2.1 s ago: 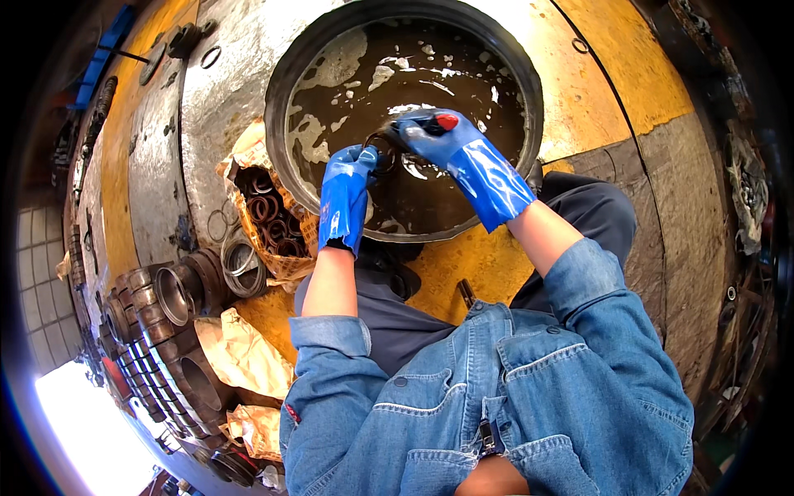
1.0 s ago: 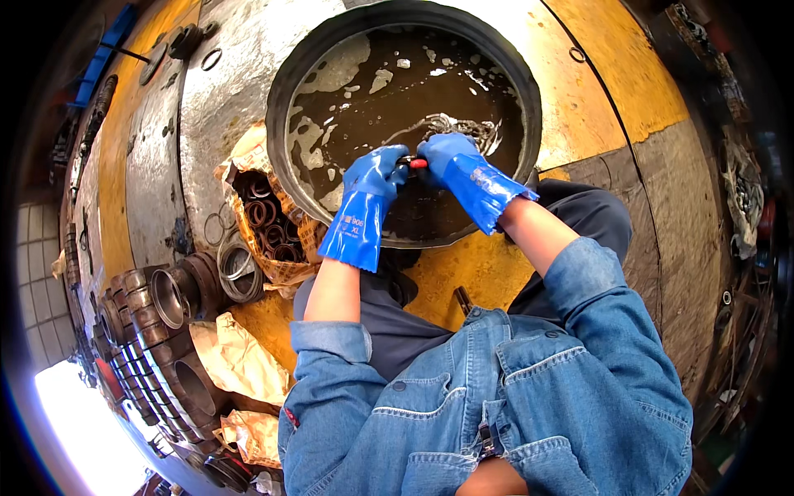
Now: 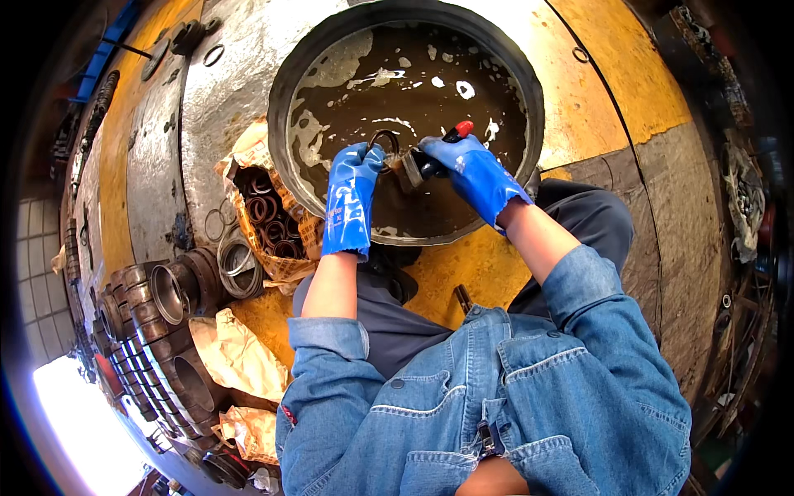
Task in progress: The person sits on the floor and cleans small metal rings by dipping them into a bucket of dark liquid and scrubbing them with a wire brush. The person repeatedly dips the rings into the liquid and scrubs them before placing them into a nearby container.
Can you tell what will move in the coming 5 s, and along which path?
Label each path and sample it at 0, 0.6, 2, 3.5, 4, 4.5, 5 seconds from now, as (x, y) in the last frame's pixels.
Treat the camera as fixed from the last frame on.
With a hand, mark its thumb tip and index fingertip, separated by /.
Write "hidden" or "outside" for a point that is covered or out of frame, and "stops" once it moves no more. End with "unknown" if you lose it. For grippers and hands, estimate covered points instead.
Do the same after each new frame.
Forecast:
brush with red-tipped black handle: (432, 154) (426, 146) (462, 167) (466, 174) (456, 177) (448, 176) (448, 173)
left hand: (381, 147)/(379, 151) (388, 150)/(383, 149) (394, 157)/(392, 146) (430, 161)/(410, 145) (459, 167)/(466, 173) (450, 174)/(445, 180) (388, 213)/(380, 200)
right hand: (428, 144)/(431, 157) (415, 143)/(417, 151) (448, 161)/(449, 153) (463, 164)/(467, 157) (455, 168)/(462, 157) (451, 171)/(459, 161) (452, 174)/(458, 167)

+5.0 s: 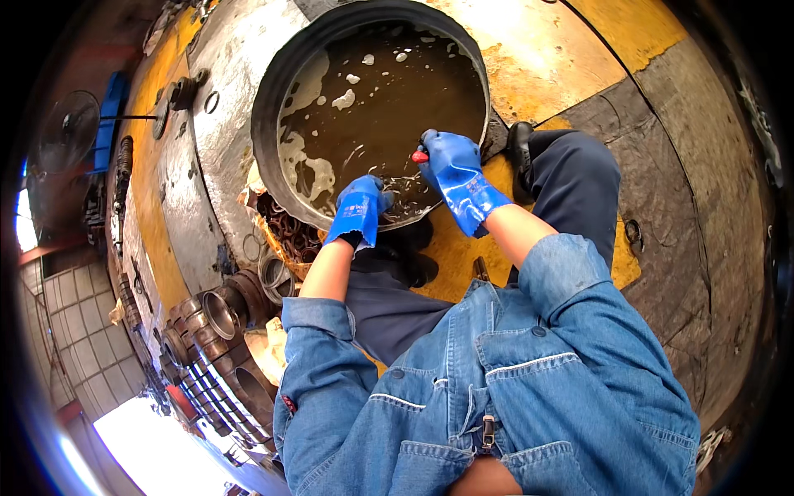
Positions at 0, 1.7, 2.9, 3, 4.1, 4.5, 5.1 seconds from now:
brush with red-tipped black handle: (421, 155) (380, 148) (388, 133) (396, 139) (410, 132) (388, 139) (394, 136)
reddish-brown metal ring: hidden (367, 167) (356, 158) (358, 157) (368, 163) (358, 161) (358, 151)
left hand: (384, 205)/(376, 195) (360, 168)/(364, 163) (356, 158)/(361, 158) (357, 155)/(357, 152) (359, 159)/(363, 155) (353, 154)/(358, 154) (357, 148)/(360, 147)
right hand: (425, 155)/(428, 147) (364, 153)/(366, 147) (373, 142)/(376, 139) (382, 144)/(391, 149) (396, 138)/(402, 135) (376, 145)/(379, 140) (380, 138)/(387, 145)

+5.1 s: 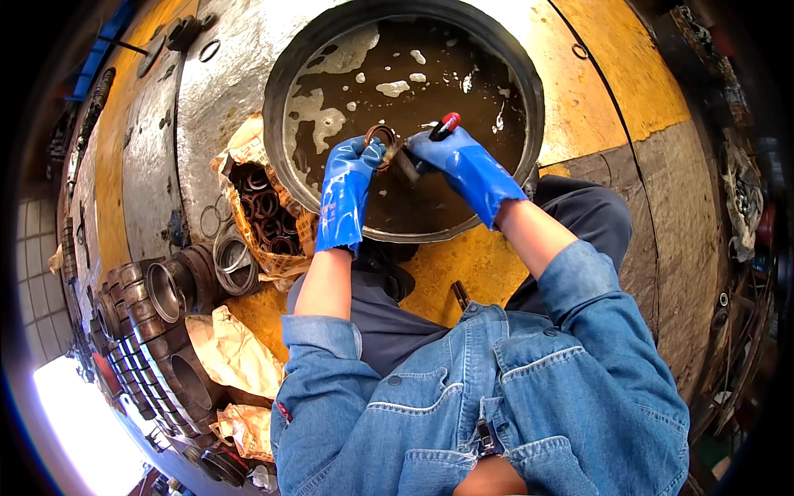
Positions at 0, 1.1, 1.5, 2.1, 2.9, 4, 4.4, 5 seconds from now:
brush with red-tipped black handle: (426, 143) (439, 146) (416, 143) (427, 130) (429, 152) (445, 132) (417, 122) (483, 162)
reddish-brown metal ring: (381, 146) (375, 149) (372, 152) (373, 159) (396, 142) (373, 144) (380, 147) (348, 114)
left hand: (383, 142)/(383, 142) (373, 143)/(373, 144) (371, 146)/(374, 149) (368, 150)/(371, 151) (373, 141)/(381, 140) (362, 147)/(375, 143) (384, 154)/(380, 148) (337, 147)/(345, 120)
right hand: (412, 140)/(412, 149) (421, 148)/(431, 158) (396, 149)/(396, 149) (411, 129)/(417, 136) (409, 147)/(417, 160) (428, 132)/(426, 130) (408, 120)/(407, 120) (464, 156)/(463, 149)

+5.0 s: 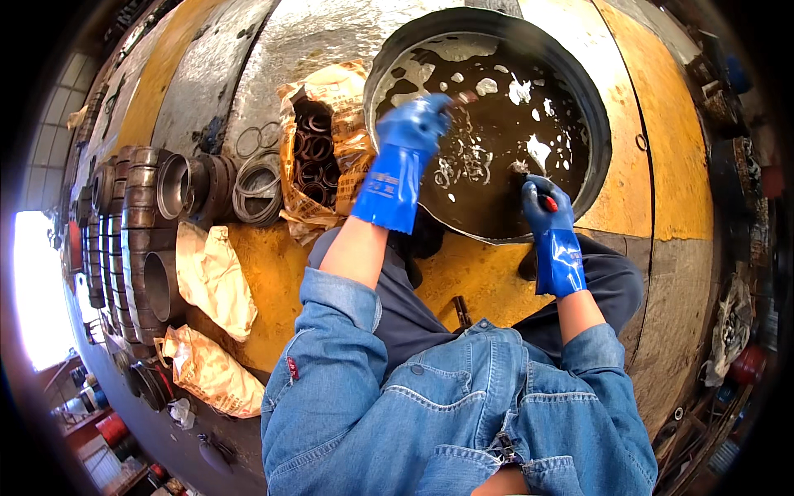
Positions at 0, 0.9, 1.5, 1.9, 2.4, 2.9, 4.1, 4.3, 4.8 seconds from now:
brush with red-tipped black handle: (541, 197) (533, 194) (514, 187) (516, 186) (503, 186) (508, 179) (456, 178) (456, 170) (448, 178)
dark metal ring: hidden hidden hidden hidden hidden (426, 150) (349, 52) (508, 73) (583, 303)
left hand: (433, 123)/(451, 104) (492, 191)/(490, 169) (488, 194)/(483, 196) (508, 192)/(501, 194) (478, 194)/(469, 191) (463, 158)/(464, 159) (433, 102)/(424, 101) (617, 165)/(605, 150) (678, 222)/(666, 214)
right hand: (528, 185)/(529, 179) (530, 182)/(533, 175) (508, 183)/(515, 179) (517, 181)/(519, 177) (508, 183)/(513, 178) (496, 174)/(492, 162) (467, 193)/(470, 184) (467, 184)/(468, 178) (466, 184)/(464, 180)

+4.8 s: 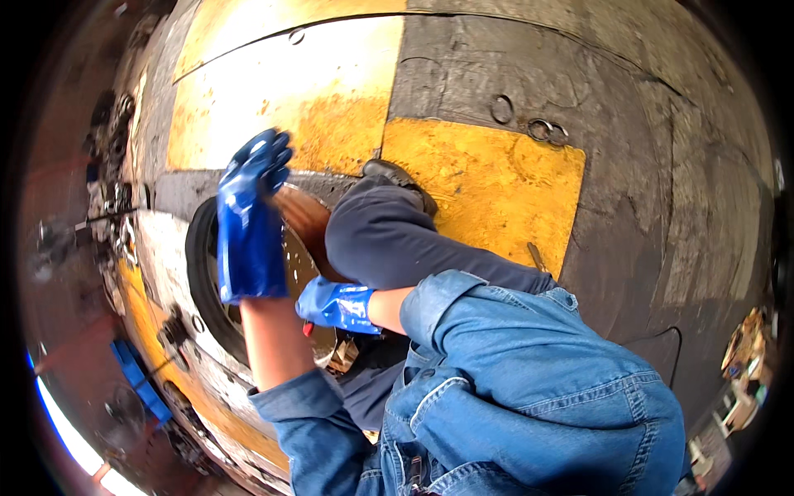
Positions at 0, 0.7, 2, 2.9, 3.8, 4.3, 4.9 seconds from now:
brush with red-tipped black handle: (308, 326) (316, 264) (309, 277) (292, 284) (303, 274) (307, 290) hidden
thin brown metal ring: hidden hidden hidden (308, 286) (291, 293) (318, 219) (380, 94)
left hand: (265, 141)/(281, 127) (321, 299)/(313, 295) (333, 306)/(333, 299) (292, 315)/(293, 305) (277, 320)/(281, 308) (272, 324)/(269, 319) (324, 137)/(325, 118)
right hand: (313, 309)/(312, 307) (310, 261)/(303, 258) (314, 266)/(310, 262) (287, 296)/(280, 288) (298, 284)/(296, 274) (313, 291)/(311, 286) (308, 299)/(311, 296)

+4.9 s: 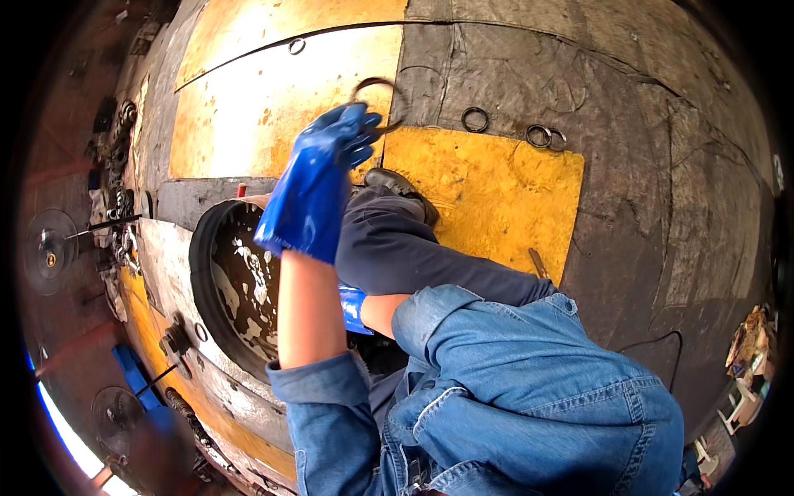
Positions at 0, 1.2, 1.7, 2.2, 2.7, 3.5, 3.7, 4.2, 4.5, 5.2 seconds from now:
brush with red-tipped black handle: hidden (322, 295) (327, 288) (324, 295) (322, 283) (292, 321) (297, 278) (298, 335) (292, 302) (304, 292)
thin brown metal ring: (377, 105) (449, 99) (449, 99) (449, 99) (449, 99) hidden hidden hidden hidden hidden
grooved brown metal ring: hidden hidden hidden hidden (292, 321) (295, 316) (299, 304) (291, 334) (296, 318) (290, 320)
left hand: (324, 151)/(324, 131) (332, 330)/(327, 326) (328, 337)/(326, 333) (317, 329)/(319, 327) (289, 332)/(294, 325) (298, 314)/(299, 309) (301, 310)/(300, 307) (288, 329)/(291, 321) stops
right hand: (313, 309)/(315, 307) (326, 289)/(322, 283) (326, 285)/(323, 282) (326, 288)/(325, 283) (328, 282)/(321, 276) (288, 327)/(280, 322) (292, 292)/(299, 282) (294, 331)/(284, 335) (292, 309)/(283, 302) (300, 301)/(307, 292)

